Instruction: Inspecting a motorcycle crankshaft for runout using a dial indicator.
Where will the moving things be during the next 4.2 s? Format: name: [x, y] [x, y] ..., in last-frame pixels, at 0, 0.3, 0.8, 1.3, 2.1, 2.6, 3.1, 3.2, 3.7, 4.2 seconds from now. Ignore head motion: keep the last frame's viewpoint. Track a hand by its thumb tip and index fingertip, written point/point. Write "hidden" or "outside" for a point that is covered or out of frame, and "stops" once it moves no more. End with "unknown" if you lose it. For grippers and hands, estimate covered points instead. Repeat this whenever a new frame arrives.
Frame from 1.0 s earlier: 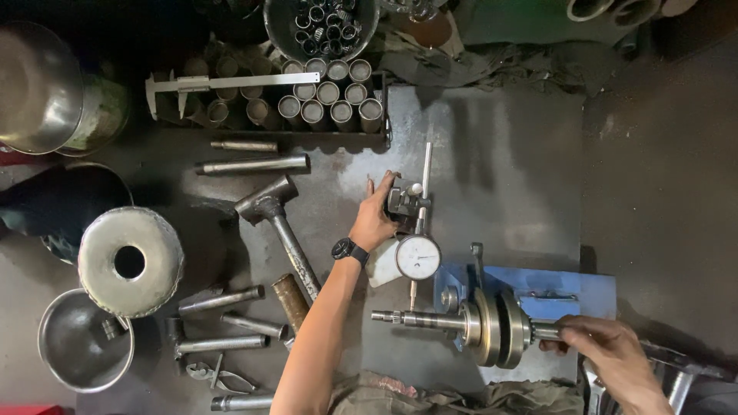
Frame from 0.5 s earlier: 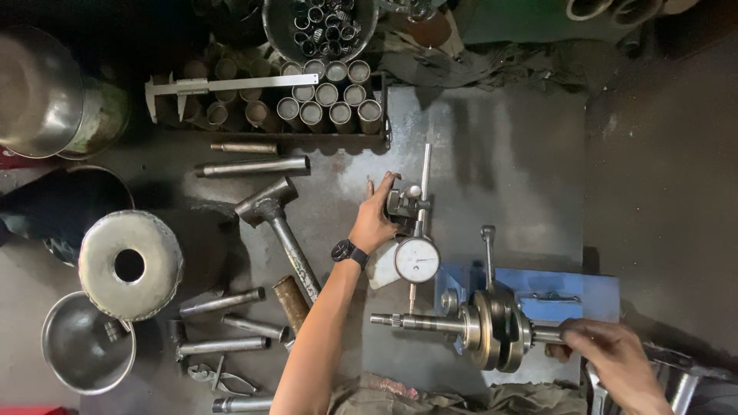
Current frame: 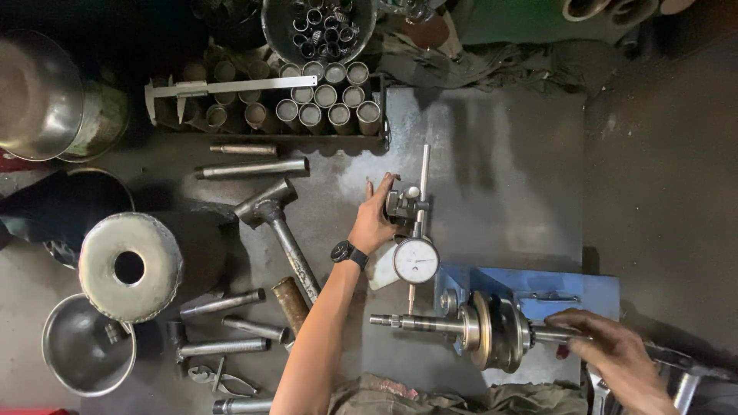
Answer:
steel motorcycle crankshaft with connecting rod: [494, 331] [493, 332] [491, 332] [492, 334] [492, 333] [491, 330] [490, 327] [490, 327] [490, 316] [500, 298]
left hand: [406, 227]/[393, 173] [406, 227]/[393, 174] [404, 226]/[391, 174] [403, 231]/[390, 178] [400, 230]/[389, 180] [400, 228]/[388, 179] [398, 227]/[385, 179] [398, 227]/[385, 178] [413, 263]/[382, 216] [445, 280]/[459, 267]
right hand: [565, 345]/[560, 327] [568, 339]/[565, 332] [564, 348]/[557, 323] [563, 336]/[560, 338] [570, 334]/[565, 338] [561, 342]/[557, 320] [563, 325]/[558, 339] [560, 331]/[557, 333] [556, 330]/[558, 316] [565, 332]/[570, 314]

